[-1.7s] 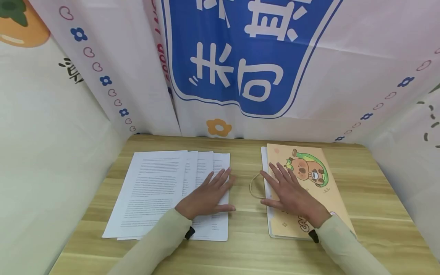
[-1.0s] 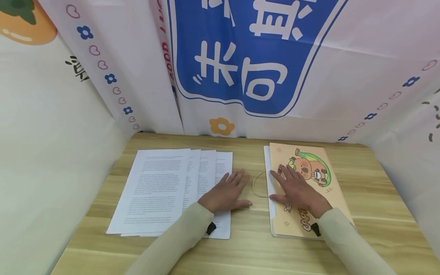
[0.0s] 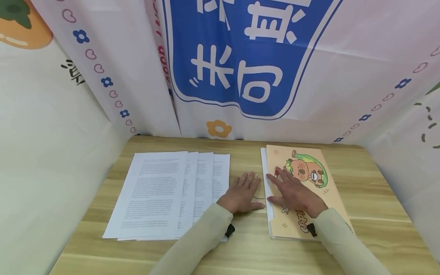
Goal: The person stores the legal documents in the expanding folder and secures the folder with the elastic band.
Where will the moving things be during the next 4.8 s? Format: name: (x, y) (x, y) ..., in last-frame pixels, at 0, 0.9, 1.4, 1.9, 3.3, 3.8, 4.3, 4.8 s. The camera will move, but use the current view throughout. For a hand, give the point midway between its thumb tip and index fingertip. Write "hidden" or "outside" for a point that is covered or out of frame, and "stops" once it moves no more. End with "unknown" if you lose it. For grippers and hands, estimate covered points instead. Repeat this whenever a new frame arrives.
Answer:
left hand: (256, 191) (252, 186) (252, 186) (251, 186) (250, 187) (233, 183) (180, 178) (133, 190)
right hand: (262, 186) (264, 186) (269, 184) (275, 189) (286, 182) (291, 180) (294, 178) (299, 176)

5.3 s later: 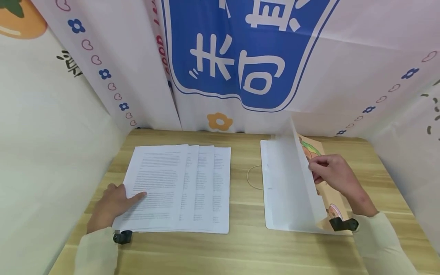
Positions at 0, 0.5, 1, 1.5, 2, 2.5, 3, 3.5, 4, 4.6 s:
white printed document: (148, 186) (149, 186) (149, 183) (152, 184) (153, 181) (158, 177) (171, 167) (197, 166) (219, 167) (230, 168)
left hand: (131, 189) (127, 196) (128, 197) (127, 190) (121, 185) (122, 180) (133, 176) (159, 172) (181, 170) (193, 167)
right hand: (302, 168) (307, 164) (310, 163) (310, 163) (312, 162) stops

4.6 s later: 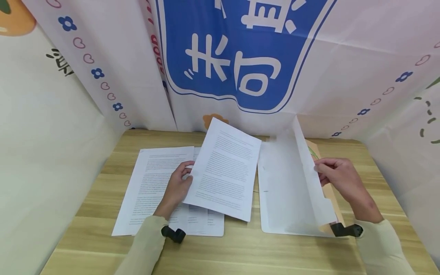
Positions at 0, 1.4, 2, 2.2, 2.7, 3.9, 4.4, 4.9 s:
white printed document: (225, 170) (233, 175) (243, 173) (247, 173) (254, 176) (275, 182) (283, 184) (287, 184)
left hand: (188, 168) (199, 167) (209, 165) (211, 166) (220, 170) (243, 180) (252, 186) (257, 187)

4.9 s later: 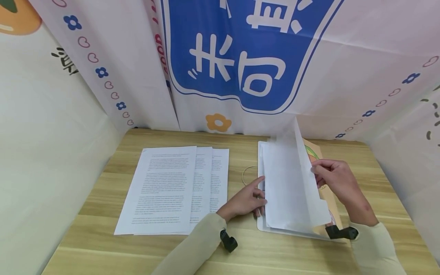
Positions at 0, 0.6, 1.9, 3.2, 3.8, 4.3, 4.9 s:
left hand: (259, 188) (259, 189) (186, 188) (140, 202) (136, 197) (138, 201) (140, 198)

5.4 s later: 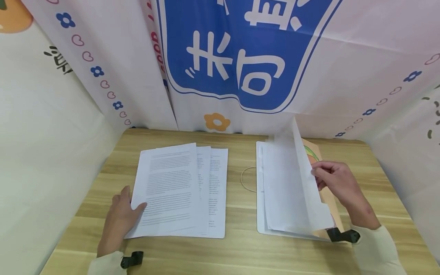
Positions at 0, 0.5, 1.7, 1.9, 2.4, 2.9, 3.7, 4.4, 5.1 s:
white printed document: (164, 189) (169, 188) (184, 178) (195, 178) (216, 178) (226, 179) (238, 176) (251, 173) (263, 178)
left hand: (130, 195) (129, 194) (148, 185) (159, 184) (180, 179) (188, 175) (204, 169) (215, 167) (227, 173)

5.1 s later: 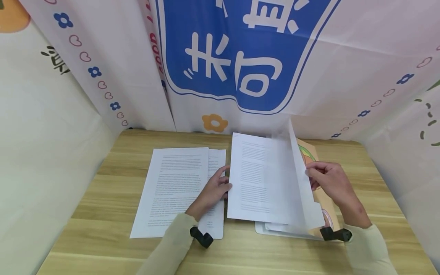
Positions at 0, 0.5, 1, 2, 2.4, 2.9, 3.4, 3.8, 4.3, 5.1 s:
white printed document: (261, 179) (271, 182) (278, 185) (286, 186) stops
left hand: (225, 174) (235, 177) (245, 182) (255, 185) (256, 185) (257, 185) (255, 187) (242, 185) (209, 184) (152, 192)

